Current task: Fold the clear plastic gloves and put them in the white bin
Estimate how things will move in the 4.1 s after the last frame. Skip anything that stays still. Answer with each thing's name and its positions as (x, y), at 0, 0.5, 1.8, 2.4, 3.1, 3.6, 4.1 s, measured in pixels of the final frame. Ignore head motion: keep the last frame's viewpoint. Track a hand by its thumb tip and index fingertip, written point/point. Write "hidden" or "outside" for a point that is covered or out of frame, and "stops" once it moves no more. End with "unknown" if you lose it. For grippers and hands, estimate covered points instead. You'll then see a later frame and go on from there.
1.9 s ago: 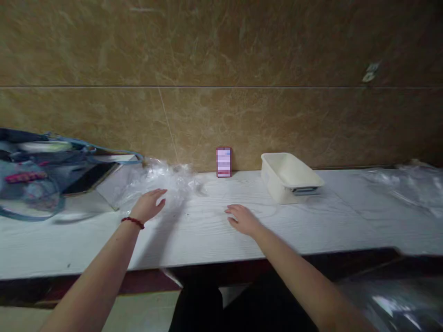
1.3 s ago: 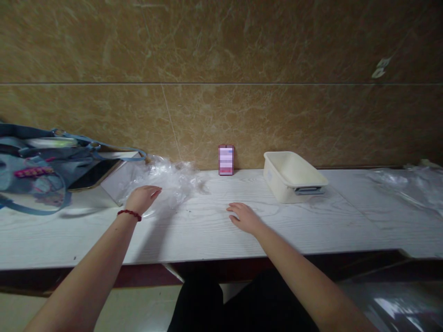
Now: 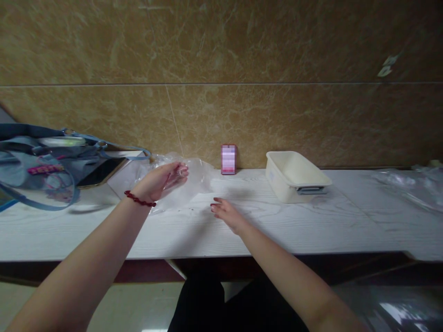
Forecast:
clear plastic glove: (192, 181) (206, 207) (230, 181) (240, 166) (237, 199) (237, 205) (235, 207)
left hand: (179, 165)/(182, 167) (184, 186)/(192, 187) unknown
right hand: (212, 208)/(212, 199) (224, 206)/(224, 210) (243, 170)/(244, 169) (255, 183)/(252, 180) (252, 207)/(247, 201) (238, 189)/(236, 182) (234, 188)/(232, 181)

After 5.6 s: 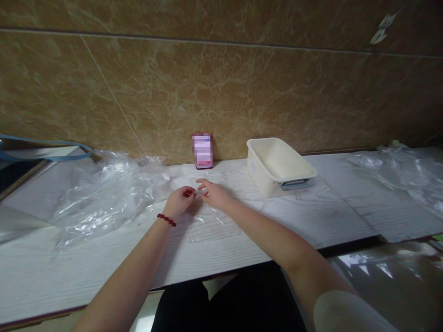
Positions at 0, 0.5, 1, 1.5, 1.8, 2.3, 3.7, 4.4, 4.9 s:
clear plastic glove: (212, 208) (213, 209) (212, 208) (212, 208) (212, 208) (213, 208) (212, 206) (224, 204) (226, 202)
left hand: (196, 194)/(195, 193) (189, 198)/(191, 193) (191, 201)/(194, 197) (192, 201)/(195, 192) (192, 199)/(197, 190) (193, 202)/(196, 192) (193, 206)/(194, 190) (209, 200)/(212, 195) (231, 197)/(230, 190)
right hand: (202, 196)/(197, 182) (205, 197)/(202, 196) (202, 189)/(202, 182) (205, 194)/(205, 189) (208, 194)/(207, 189) (212, 192)/(212, 187) (217, 208)/(220, 191) (242, 195)/(243, 193) (239, 196)/(238, 188)

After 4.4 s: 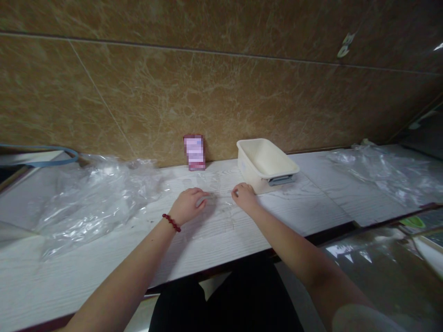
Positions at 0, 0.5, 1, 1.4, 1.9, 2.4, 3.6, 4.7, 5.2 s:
clear plastic glove: (217, 203) (219, 201) (219, 201) (218, 201) (217, 202) (217, 203) (214, 204) (205, 214) (200, 224)
left hand: (202, 199)/(205, 194) (223, 195)/(222, 189) (220, 188)/(220, 190) (212, 199)/(214, 196) (209, 201)/(211, 198) (208, 200)/(211, 197) (203, 214)/(205, 203) (187, 244)/(194, 235) (182, 258)/(189, 245)
right hand: (234, 193)/(235, 192) (231, 194)/(230, 186) (228, 199)/(225, 188) (224, 204)/(223, 195) (227, 203)/(222, 198) (224, 206)/(220, 199) (227, 216)/(224, 199) (228, 242)/(218, 219) (219, 232)/(208, 222)

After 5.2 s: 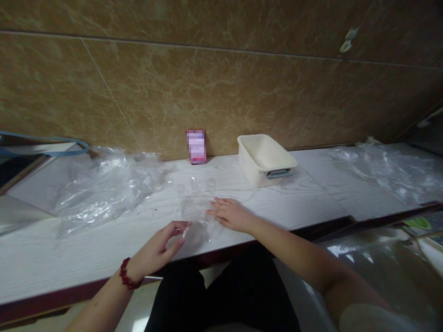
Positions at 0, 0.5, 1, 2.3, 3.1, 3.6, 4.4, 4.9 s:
clear plastic glove: (199, 212) (203, 210) (203, 199) (207, 192) (206, 192) (205, 192) (209, 194) (209, 194)
left hand: (182, 240)/(188, 230) (182, 236)/(193, 220) (188, 210)/(191, 211) (191, 186)/(186, 182) (200, 195)/(202, 187) (200, 201)/(199, 188) (209, 212)/(205, 196) (210, 212)/(207, 194)
right hand: (217, 220)/(207, 211) (221, 223)/(209, 220) (221, 203)/(216, 204) (222, 187)/(223, 181) (210, 186)/(208, 182) (208, 194)/(210, 183) (219, 197)/(218, 185) (219, 203)/(214, 202)

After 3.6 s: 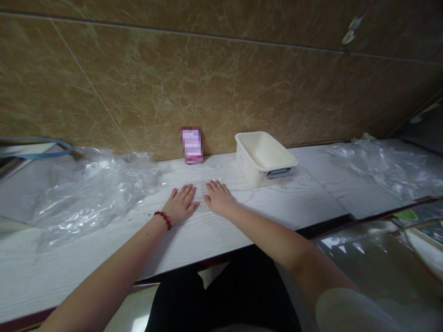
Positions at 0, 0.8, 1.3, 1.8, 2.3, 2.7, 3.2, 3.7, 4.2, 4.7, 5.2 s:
left hand: (197, 203)/(196, 189) (207, 215)/(202, 197) (208, 214)/(204, 196) (206, 198)/(210, 194) (188, 179)/(196, 176) (184, 187)/(189, 185) (183, 189)/(184, 185) (179, 184)/(184, 190) (188, 192)/(189, 183) (188, 191)/(188, 182) (191, 197)/(191, 182)
right hand: (205, 195)/(207, 184) (217, 199)/(215, 185) (217, 205)/(212, 204) (218, 202)/(218, 183) (209, 186)/(206, 186) (205, 187)/(205, 187) (209, 184)/(204, 183) (213, 187)/(210, 187) (214, 185)/(209, 180) (206, 194)/(207, 173) (210, 189)/(209, 175)

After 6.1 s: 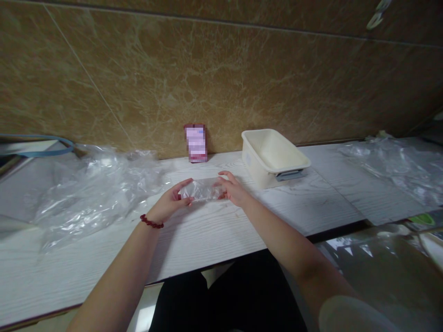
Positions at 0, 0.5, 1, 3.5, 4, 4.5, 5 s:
clear plastic glove: (203, 190) (206, 190) (227, 189) (268, 159) (266, 154) (269, 152) (265, 157)
left hand: (193, 200)/(193, 180) (195, 203)/(195, 173) (215, 206)/(211, 171) unknown
right hand: (218, 180)/(218, 175) (220, 185)/(219, 182) (245, 183)/(247, 183) (268, 157)/(261, 157) (265, 155)/(257, 153) (269, 147)/(259, 146) (221, 190)/(215, 189)

